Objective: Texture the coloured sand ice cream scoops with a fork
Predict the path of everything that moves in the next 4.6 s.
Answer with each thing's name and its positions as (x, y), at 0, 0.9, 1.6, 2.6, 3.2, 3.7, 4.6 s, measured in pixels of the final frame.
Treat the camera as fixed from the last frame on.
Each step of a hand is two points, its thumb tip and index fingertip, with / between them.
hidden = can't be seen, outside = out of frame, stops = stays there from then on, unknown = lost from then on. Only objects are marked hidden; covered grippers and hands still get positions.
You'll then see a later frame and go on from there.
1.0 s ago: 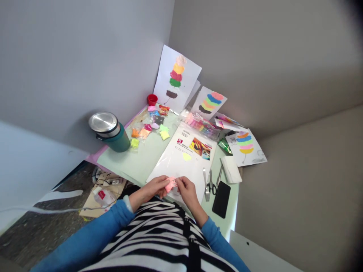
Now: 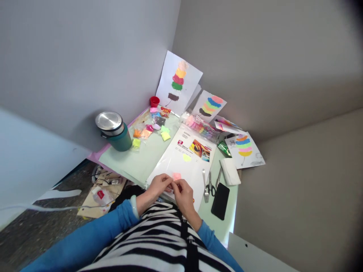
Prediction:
small clear bag of pink clay: (176, 178) (172, 179) (174, 181) (174, 187) (174, 189) (176, 192) (177, 193)
left hand: (175, 179)/(173, 183) (168, 183)/(167, 186) (173, 184)/(173, 184) (175, 189)/(172, 189) (172, 190)/(170, 192) unknown
right hand: (174, 182)/(172, 186) (177, 184)/(176, 189) (177, 184)/(176, 184) (180, 182)/(180, 182) (178, 183)/(177, 181) (181, 183)/(180, 180) (182, 184)/(182, 183)

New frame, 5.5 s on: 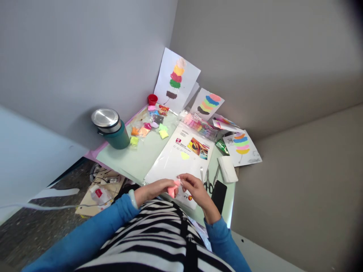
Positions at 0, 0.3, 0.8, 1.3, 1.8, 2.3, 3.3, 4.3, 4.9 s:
small clear bag of pink clay: (174, 190) (174, 192) (171, 193) (170, 196) (172, 193) (175, 187) (172, 187) (175, 183) (173, 176)
small piece of pink clay: hidden hidden hidden hidden (182, 186) (190, 178) (184, 181) (183, 180) (186, 174)
left hand: (177, 184)/(175, 195) (178, 185)/(177, 195) (179, 186)/(173, 194) (178, 189)/(168, 200) (177, 186)/(171, 194) (178, 182)/(175, 191) (175, 183)/(171, 190) (176, 180)/(177, 185) (174, 173)/(171, 181)
right hand: (181, 181)/(178, 179) (183, 185)/(180, 182) (175, 190)/(176, 186) (176, 193)/(176, 192) (181, 188)/(181, 188) (191, 179)/(188, 174) (182, 181)/(180, 182) (178, 179)/(179, 181) (183, 175)/(183, 175)

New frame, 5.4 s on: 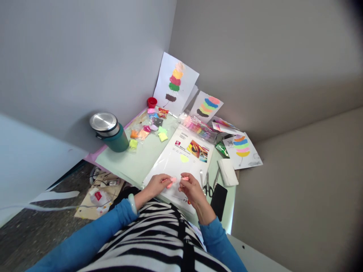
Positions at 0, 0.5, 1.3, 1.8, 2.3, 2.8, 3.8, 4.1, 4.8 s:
small clear bag of pink clay: (171, 182) (170, 183) (171, 186) (167, 183) (166, 184) (166, 187) (168, 189) (167, 193) (153, 142)
left hand: (174, 179)/(170, 187) (174, 180)/(170, 188) (174, 181)/(170, 190) (171, 179)/(167, 188) (169, 178)/(167, 187) (171, 180)/(168, 190) (173, 181)/(172, 181) (171, 181)/(170, 186) (151, 147)/(153, 151)
right hand: (181, 179)/(182, 175) (184, 175)/(182, 177) (188, 182)/(188, 180) (188, 180)/(188, 179) (185, 174)/(183, 179) (174, 182)/(175, 183) stops

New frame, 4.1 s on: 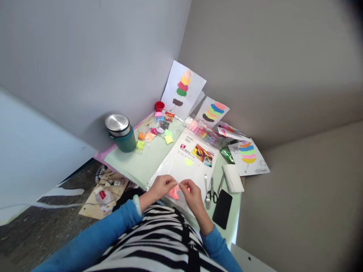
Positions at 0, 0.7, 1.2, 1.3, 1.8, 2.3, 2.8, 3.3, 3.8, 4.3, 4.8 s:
small clear bag of pink clay: (174, 193) (162, 142) stops
left hand: (177, 182)/(175, 187) (157, 148)/(159, 153) (171, 164)/(183, 168) (169, 163)/(181, 166) (178, 169)/(187, 174) (176, 172)/(180, 173) (172, 169)/(184, 174) (170, 167)/(184, 172) (180, 176)/(182, 174) (182, 178)/(182, 180) (181, 178)/(182, 180)
right hand: (181, 183)/(181, 187) (180, 184)/(180, 185) (169, 187)/(170, 173) (168, 189)/(169, 171) (182, 181)/(179, 171) (175, 191)/(173, 177) (173, 194)/(173, 178) (176, 192)/(176, 177) (180, 188)/(179, 176) (182, 180)/(180, 179) (183, 180)/(182, 179)

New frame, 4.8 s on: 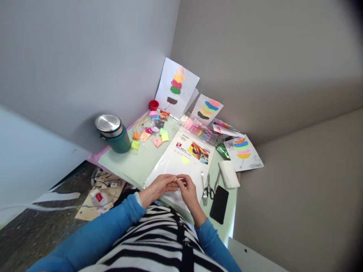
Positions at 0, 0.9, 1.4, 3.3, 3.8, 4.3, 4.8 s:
teal plastic stool: hidden hidden (96, 256) outside (115, 253) (110, 256) (107, 248)
left hand: (177, 176)/(178, 179) (153, 163)/(152, 165) (153, 165)/(153, 167) (106, 247)/(107, 246) (109, 211)/(107, 213) (104, 226)/(100, 226) (132, 212)/(128, 218)
right hand: (179, 179)/(178, 178) (182, 192)/(179, 197) (185, 194)/(181, 200) (185, 198)/(183, 202) (183, 196)/(182, 204) (182, 195)/(181, 202) (179, 201)/(178, 202)

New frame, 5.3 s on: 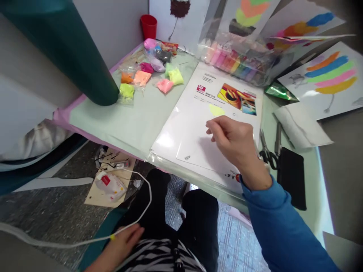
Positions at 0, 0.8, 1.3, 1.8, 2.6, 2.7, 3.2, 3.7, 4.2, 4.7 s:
left hand: (141, 232)/(136, 240) (124, 164)/(118, 166) unknown

